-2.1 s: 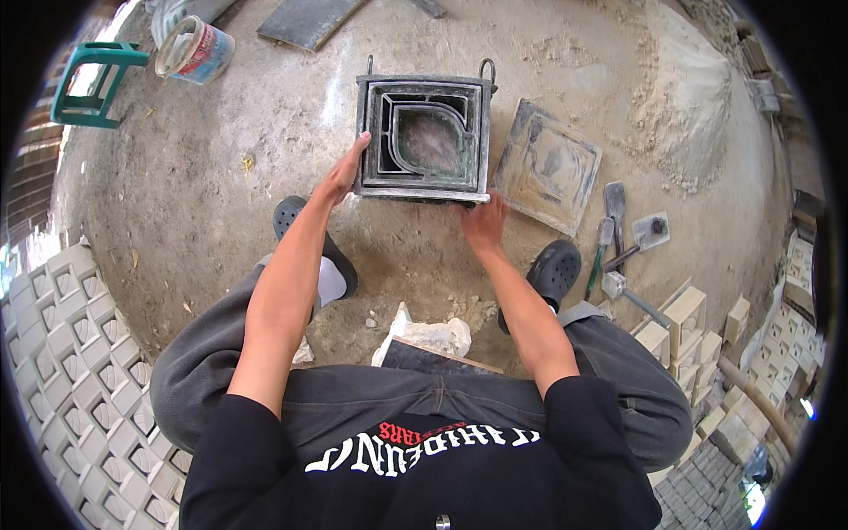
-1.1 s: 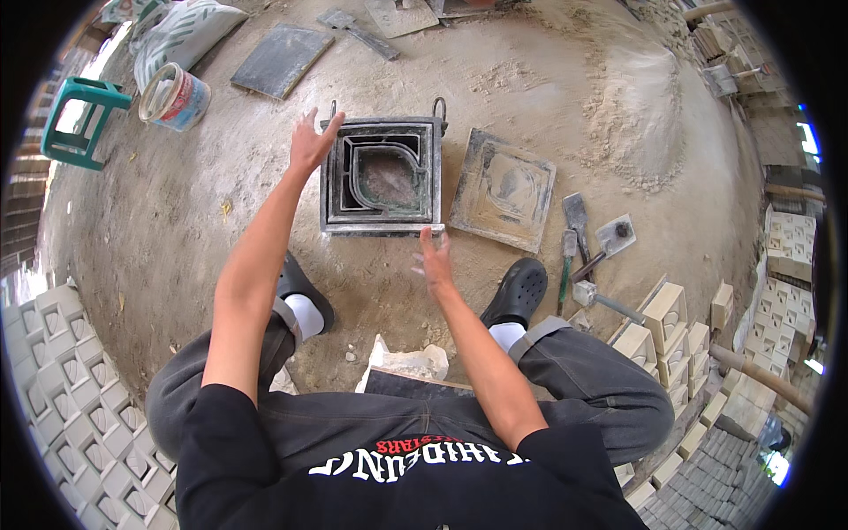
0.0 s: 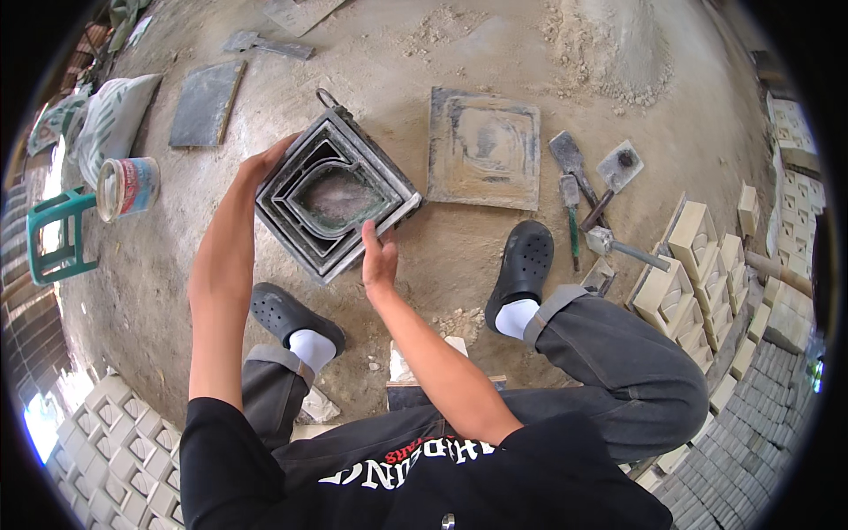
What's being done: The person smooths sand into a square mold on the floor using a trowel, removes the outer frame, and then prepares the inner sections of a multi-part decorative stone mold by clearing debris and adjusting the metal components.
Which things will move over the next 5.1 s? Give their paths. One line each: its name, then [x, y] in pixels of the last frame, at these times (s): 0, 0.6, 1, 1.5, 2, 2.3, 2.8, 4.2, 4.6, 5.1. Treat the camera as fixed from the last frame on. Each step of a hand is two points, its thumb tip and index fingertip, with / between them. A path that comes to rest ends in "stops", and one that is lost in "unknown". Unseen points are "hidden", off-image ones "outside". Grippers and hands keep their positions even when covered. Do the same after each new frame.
square metal mold with loop handles: [337, 196] [330, 203] [335, 202] [335, 202] [335, 202] [333, 200] [348, 200] [436, 201] [437, 203] [440, 206]
dusty square embossed plate: [484, 148] [484, 148] [494, 129] [489, 109] [493, 77] stops
left hand: [301, 137]/[311, 146] [261, 190]/[289, 190] [264, 184]/[292, 180] [263, 185]/[291, 181] [260, 185]/[290, 180] [258, 187]/[286, 179] [271, 192]/[302, 185] [369, 173]/[380, 181] [373, 165]/[392, 175] [358, 189]/[366, 191]
right hand: [368, 221]/[381, 212] [422, 175]/[442, 178] [492, 189]/[538, 184] [488, 164]/[535, 159] [432, 170]/[436, 177] [397, 182]/[399, 180] [410, 187]/[419, 192] [501, 214]/[492, 215] [497, 217]/[477, 220] [585, 234]/[581, 239]

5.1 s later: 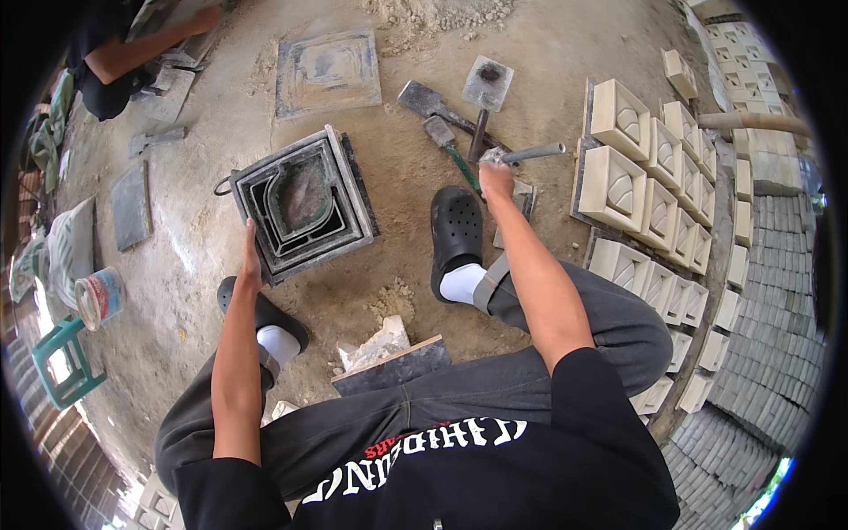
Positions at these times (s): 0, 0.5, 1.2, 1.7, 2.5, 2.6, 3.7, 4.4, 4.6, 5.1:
green-handled scraper: [453, 151] [453, 151] [453, 151] [442, 140] [447, 151] [451, 151] [242, 213] [251, 174] [265, 170] [276, 216]
left hand: [249, 222]/[266, 221] [246, 222]/[271, 217] [253, 223]/[270, 225] [256, 224]/[256, 232] [265, 218]/[261, 227] stops
right hand: [485, 166]/[488, 173] [554, 120]/[540, 139] [502, 156]/[502, 170] [427, 143]/[456, 130] [442, 151]/[453, 136] [443, 149]/[453, 135] [263, 165]/[259, 156] [278, 130]/[275, 117] [290, 130]/[288, 117] [315, 164]/[312, 146]

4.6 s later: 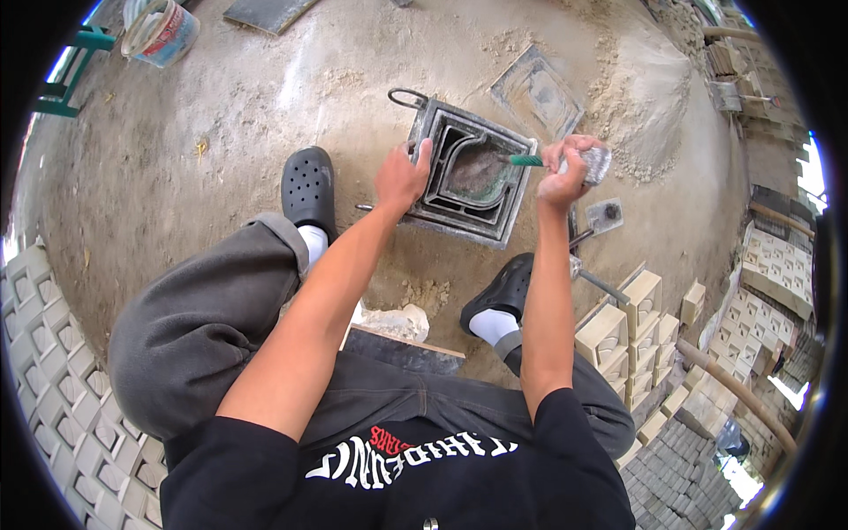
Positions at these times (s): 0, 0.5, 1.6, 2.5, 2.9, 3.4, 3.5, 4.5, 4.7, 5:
green-handled scraper: [556, 163] [549, 203] [504, 197] [530, 167] [585, 198] [530, 232] [538, 234] [530, 227] stops
left hand: [428, 145]/[409, 149] [427, 143]/[408, 147] [417, 140]/[416, 144] [416, 146]/[410, 147] [363, 162]/[357, 168] [361, 185]/[365, 197] [367, 181]/[373, 192] [362, 182]/[375, 195] [377, 191]/[371, 201] [396, 197]/[382, 205]
right hand: [562, 148]/[570, 140] [567, 193]/[576, 182] [512, 178]/[524, 165] [542, 152]/[549, 147] [624, 210]/[618, 206] [553, 265]/[541, 252] [553, 262]/[540, 250] [504, 189]/[529, 196] stops

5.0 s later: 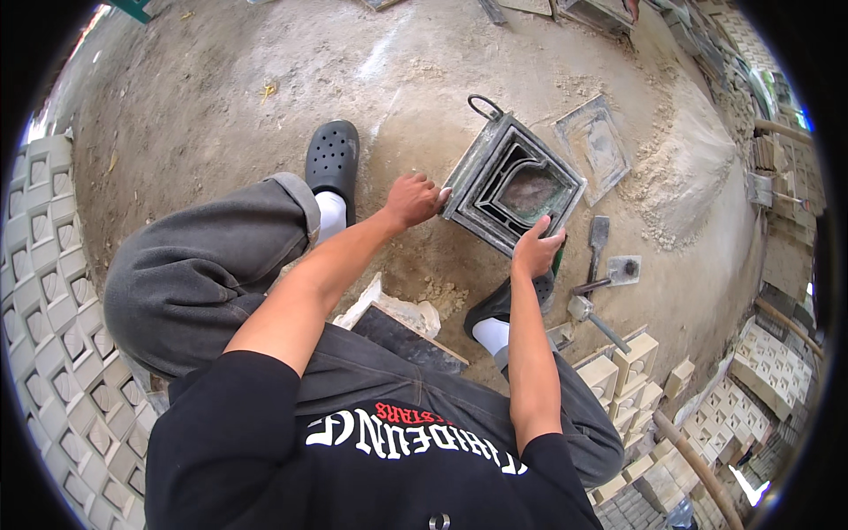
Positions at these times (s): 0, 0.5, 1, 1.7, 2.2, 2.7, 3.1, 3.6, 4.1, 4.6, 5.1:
left hand: [447, 194]/[431, 198] [428, 202]/[425, 197] [426, 214]/[422, 204] [422, 206]/[430, 192] [424, 197]/[427, 189] [419, 198]/[419, 193] [444, 146]/[451, 130] [482, 115]/[479, 108] [457, 111]/[466, 103] [497, 154]/[498, 152] [485, 158]/[480, 157]
right hand: [547, 217]/[565, 230] [546, 216]/[564, 229] [546, 217]/[565, 231] [539, 219]/[560, 228] [531, 227]/[553, 231] [528, 228]/[551, 230] [526, 231]/[547, 229] [525, 239]/[549, 238] [527, 238]/[555, 237] [510, 238]/[510, 234] [516, 242]/[515, 241]

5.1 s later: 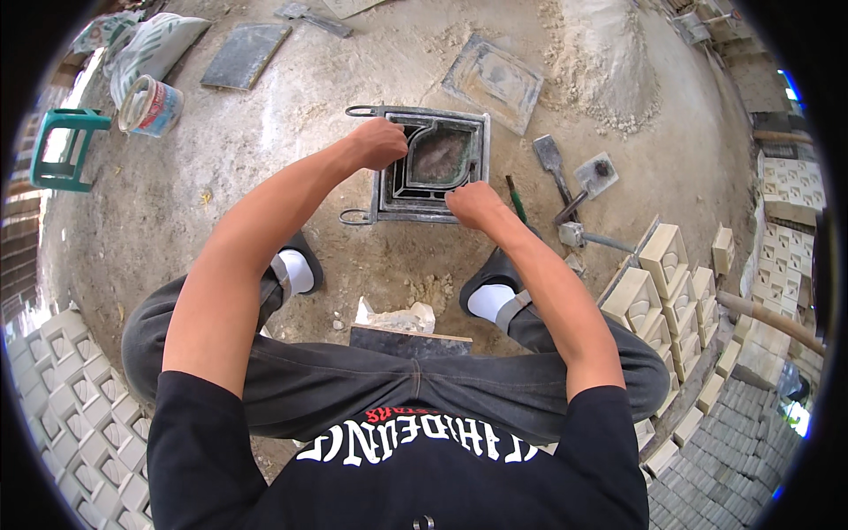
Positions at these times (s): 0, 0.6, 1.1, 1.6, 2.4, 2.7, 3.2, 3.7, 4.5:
left hand: [387, 153]/[384, 154] [420, 213]/[414, 198] [426, 213]/[414, 193] [439, 213]/[424, 198] [434, 211]/[426, 203] [431, 210]/[424, 197] [404, 189]/[396, 174] [400, 182]/[384, 179] [384, 164]/[378, 163]
right hand: [461, 207]/[461, 207] [462, 207]/[460, 203] [431, 196]/[442, 202] [437, 194]/[448, 202] [430, 201]/[436, 201] [429, 202]/[435, 199] [470, 191]/[471, 193] [465, 191]/[466, 193] [463, 190]/[463, 195]

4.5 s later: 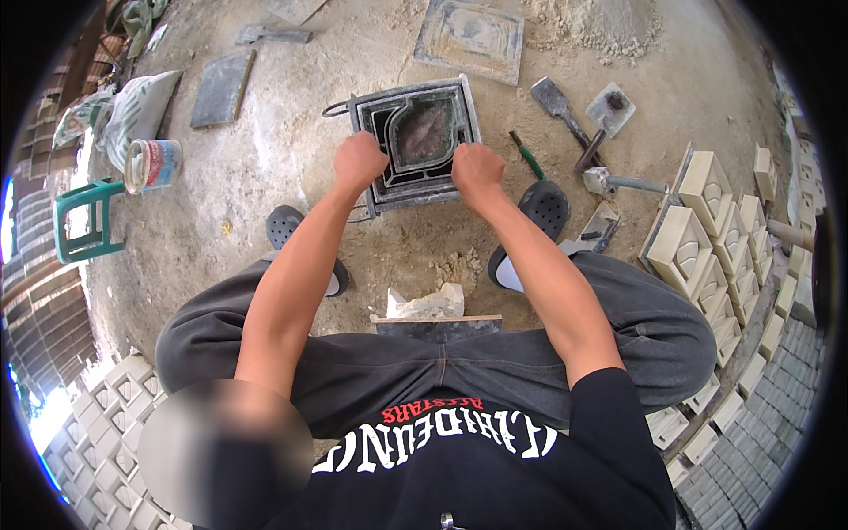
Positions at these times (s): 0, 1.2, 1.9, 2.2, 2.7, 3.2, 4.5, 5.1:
left hand: [375, 155]/[369, 155] [373, 170]/[367, 170] [364, 219]/[360, 203] [379, 207]/[377, 204] [384, 211]/[381, 213] [371, 197]/[368, 213] [345, 148]/[354, 161] [358, 104]/[357, 103]
right hand: [465, 160]/[467, 165] [431, 182]/[434, 168] [420, 183]/[429, 156] [450, 205]/[480, 154] unknown

